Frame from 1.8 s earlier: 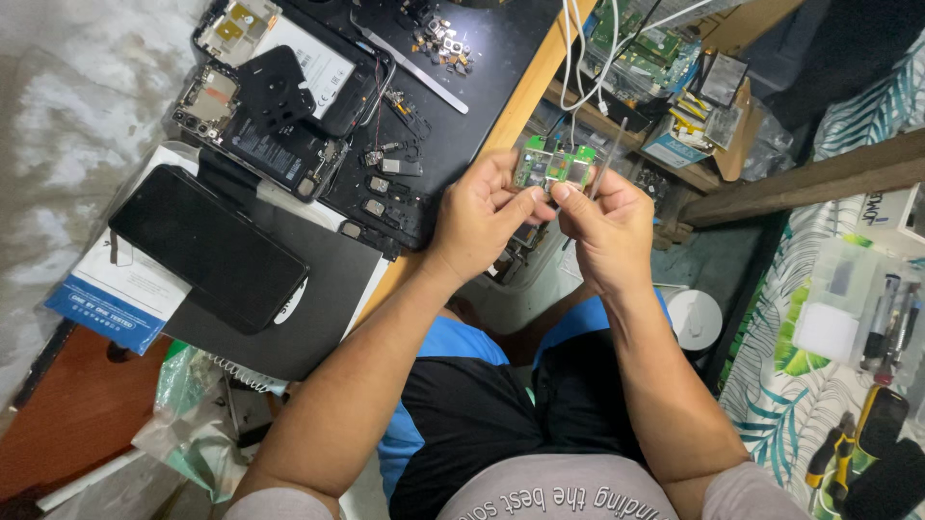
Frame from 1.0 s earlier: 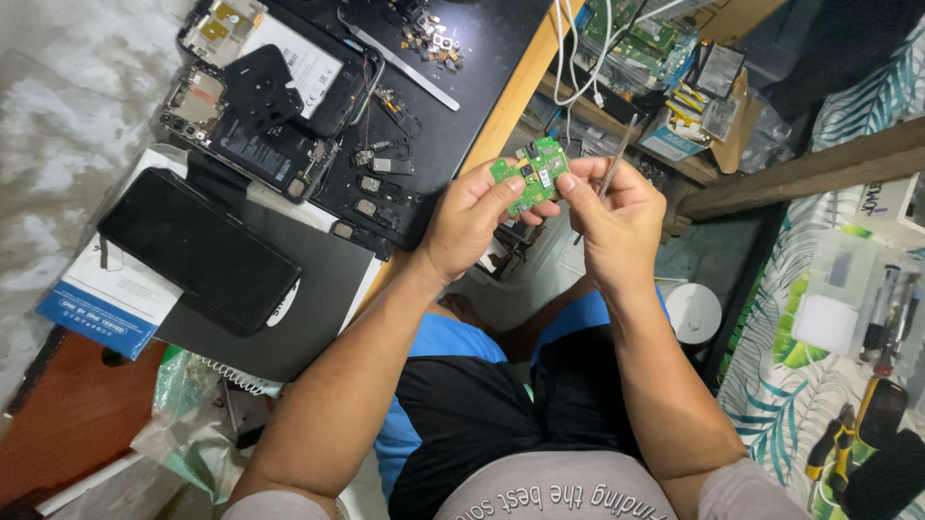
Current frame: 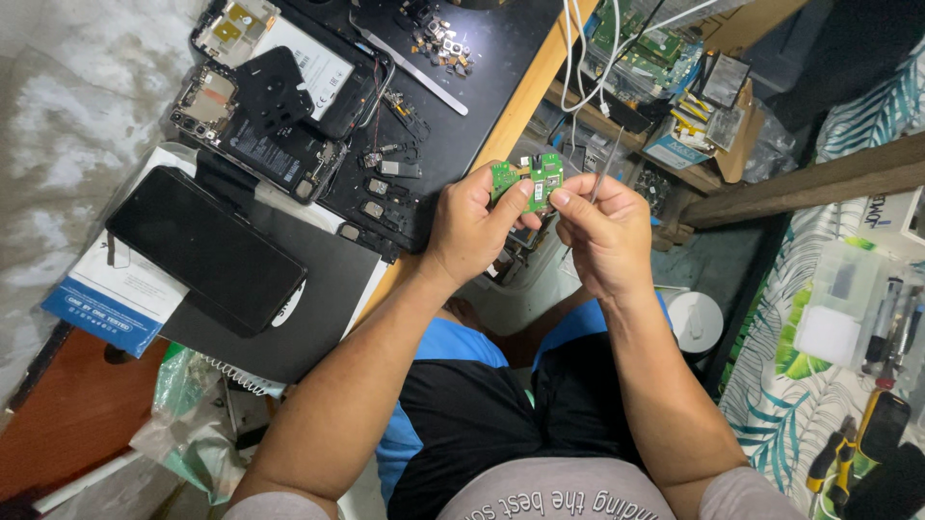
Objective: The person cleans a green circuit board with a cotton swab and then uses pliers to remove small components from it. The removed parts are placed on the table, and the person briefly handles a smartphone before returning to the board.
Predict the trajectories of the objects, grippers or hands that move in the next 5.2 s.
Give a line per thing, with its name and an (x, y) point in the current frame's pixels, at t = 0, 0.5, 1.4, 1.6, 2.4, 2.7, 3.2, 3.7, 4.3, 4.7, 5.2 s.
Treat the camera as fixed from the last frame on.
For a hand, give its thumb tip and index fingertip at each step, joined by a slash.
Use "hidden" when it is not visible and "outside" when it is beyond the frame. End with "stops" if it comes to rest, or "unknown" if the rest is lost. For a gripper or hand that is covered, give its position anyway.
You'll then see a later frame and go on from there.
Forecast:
small green circuit board: (528, 183) (528, 176) (544, 174) (545, 173) (550, 174) (557, 168) (554, 164) (560, 164) (545, 180) (526, 169) (517, 176)
thin metal pry tool: (597, 185) (597, 183) (614, 183) (615, 184) (612, 191) (628, 185) (624, 187) (610, 197) (588, 211) (570, 223) (664, 171)
left hand: (528, 183)/(534, 185) (528, 192)/(535, 174) (507, 170)/(543, 182) (507, 168)/(542, 179) (511, 170)/(540, 180) (515, 166)/(536, 175) (515, 169)/(536, 162) (532, 182)/(535, 180) (556, 205)/(542, 171) (548, 194)/(532, 162) (521, 183)/(513, 158)
right hand: (562, 195)/(562, 195) (572, 186)/(564, 189) (587, 186)/(578, 190) (588, 187)/(577, 189) (592, 191)/(581, 192) (594, 187)/(589, 186) (595, 180)/(586, 186) (597, 174)/(598, 177) (583, 180)/(573, 161) (584, 197)/(563, 178) (679, 158)/(652, 170)

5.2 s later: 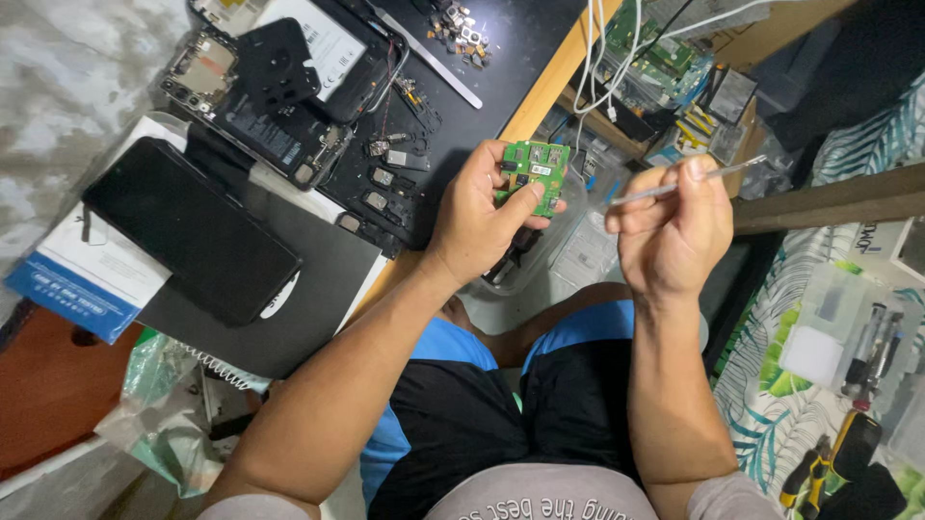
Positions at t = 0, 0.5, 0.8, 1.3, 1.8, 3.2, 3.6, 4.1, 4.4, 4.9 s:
thin metal pry tool: (685, 182) (661, 196) (666, 198) (670, 192) (665, 189) stops
left hand: (539, 185)/(533, 159) (539, 193)/(533, 138) (552, 211)/(532, 122) (549, 211)/(537, 127) (548, 208)/(535, 127) (546, 209)/(537, 131) (548, 209)/(537, 131) (548, 211)/(535, 131) (549, 214)/(536, 132) (552, 218)/(538, 136)
right hand: (701, 170)/(673, 179) (608, 189)/(628, 182) (600, 184)/(621, 179) (603, 178)/(623, 174) (600, 177)/(619, 170) (594, 181)/(613, 174) (595, 183)/(614, 176) (601, 180)/(618, 172) (606, 179)/(619, 171) (610, 176)/(623, 171)

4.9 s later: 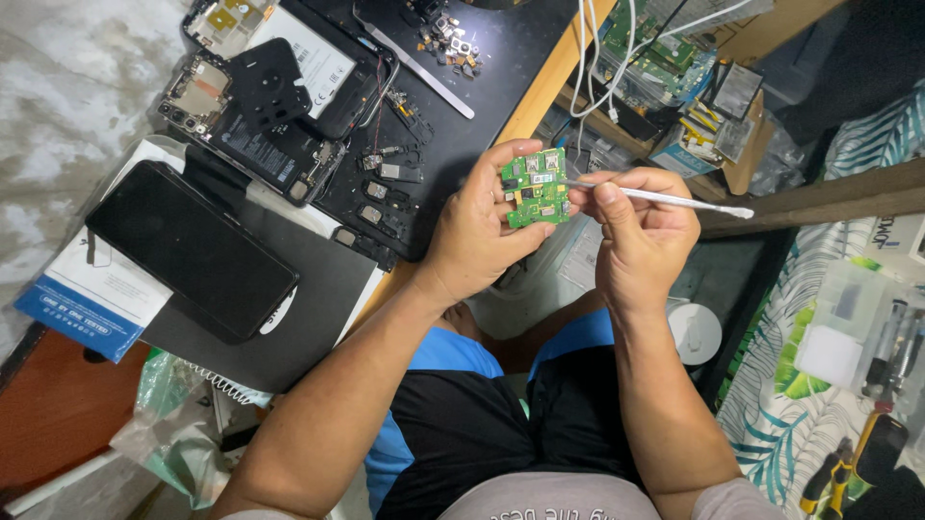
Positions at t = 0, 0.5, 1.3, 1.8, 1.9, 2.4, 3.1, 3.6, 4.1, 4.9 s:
small green circuit board: (535, 188) (539, 199) (540, 201) (542, 202) (541, 201) (554, 199) (538, 193) stops
thin metal pry tool: (658, 198) (679, 192) (680, 191) (682, 188) (680, 191) (676, 185) (667, 189) (667, 191) (656, 193) (654, 195)
left hand: (549, 226)/(535, 143) (550, 237)/(546, 156) (551, 238)/(549, 162) (553, 238)/(549, 158) (548, 237)/(547, 161) (542, 216)/(553, 183) (539, 200)/(561, 191) (539, 199)/(562, 190) (538, 202)/(563, 199) (520, 180)/(559, 202)
right hand: (608, 184)/(622, 178) (628, 178)/(643, 170) (623, 177)/(640, 172) (624, 178)/(643, 175) (620, 178)/(638, 174) (638, 179)/(646, 173) (618, 183)/(629, 173) (610, 187)/(625, 180) (609, 190)/(619, 183) (608, 196)/(621, 187)

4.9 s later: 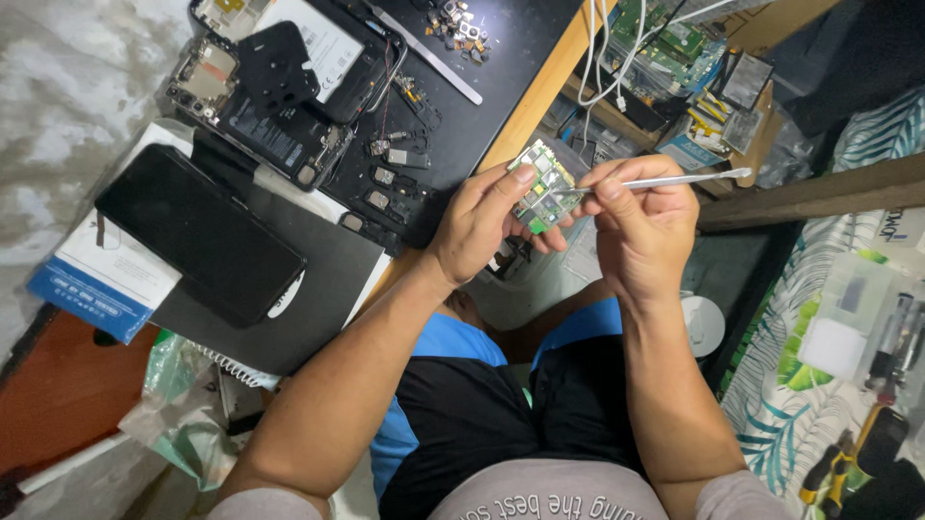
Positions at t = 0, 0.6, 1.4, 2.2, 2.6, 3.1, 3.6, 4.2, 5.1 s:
small green circuit board: (543, 186) (573, 206) (516, 209) (548, 198) (549, 187) (547, 170) (553, 161) stops
thin metal pry tool: (655, 182) hidden hidden (327, 194) stops
yellow and black cutting pliers: (831, 474) (831, 474) (831, 474) (810, 472) (735, 340) (611, 225) (614, 213) (617, 202) (621, 203)
left hand: (521, 169)/(560, 191) (581, 226)/(577, 198) (529, 214)/(532, 213) (532, 173)/(539, 194) (537, 164)/(558, 187) (536, 148)/(556, 172) (536, 142)/(560, 161) stops
right hand: (609, 184)/(622, 175) (398, 276)/(393, 249) (505, 385)/(498, 364) (773, 462)/(786, 475) (715, 374)/(709, 358) (606, 267)/(594, 261) (590, 255)/(614, 233) (595, 240)/(635, 192) (601, 240)/(636, 194)

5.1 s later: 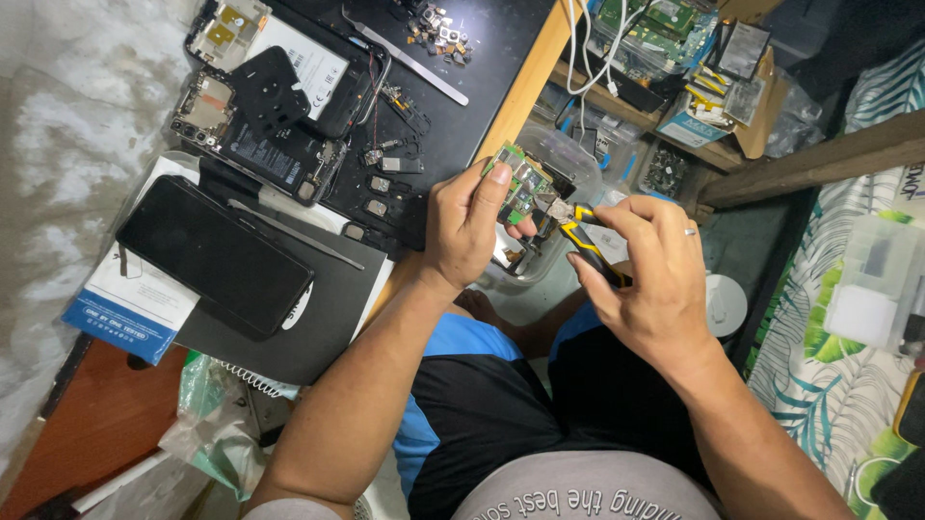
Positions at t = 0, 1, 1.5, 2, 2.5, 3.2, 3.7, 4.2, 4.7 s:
yellow and black cutting pliers: (581, 231) (596, 235) (597, 235) (599, 236) (602, 237) stops
right hand: (578, 258)/(606, 211) (585, 249)/(610, 210) (573, 257)/(613, 254) (575, 258)/(613, 251) (579, 255)/(612, 214) (577, 257)/(610, 226) stops

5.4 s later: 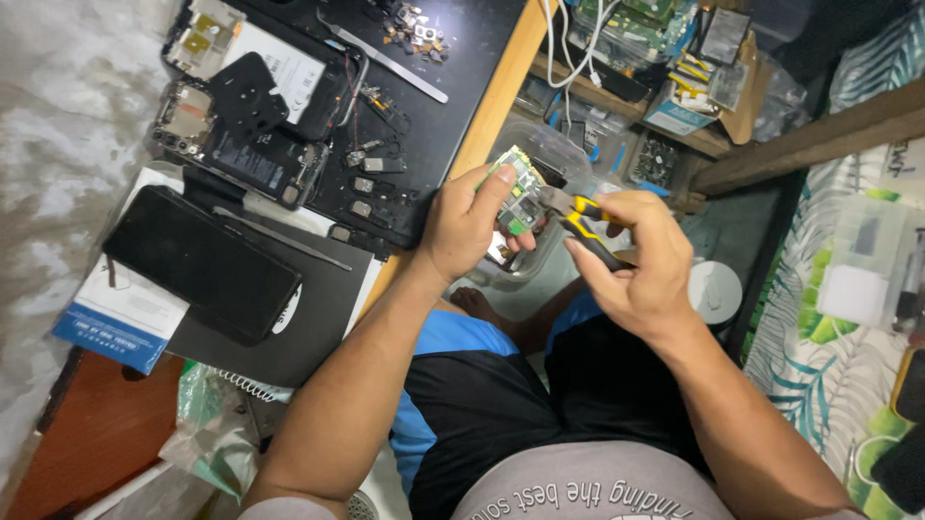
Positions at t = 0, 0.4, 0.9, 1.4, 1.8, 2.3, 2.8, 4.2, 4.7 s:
left hand: (509, 170)/(532, 195) (509, 174)/(510, 190) (519, 184)/(525, 194) (523, 190)/(527, 195) (514, 187)/(525, 196) (512, 183)/(527, 193) (512, 184)/(531, 193) (512, 183)/(538, 195) (528, 191)/(535, 202)
right hand: (573, 244)/(611, 210) (577, 254)/(611, 246) (578, 263)/(600, 247) (572, 248)/(584, 223) (565, 243)/(581, 200) (569, 243)/(581, 207) (581, 234)/(579, 209) (570, 242)/(585, 198) (555, 239)/(582, 201)

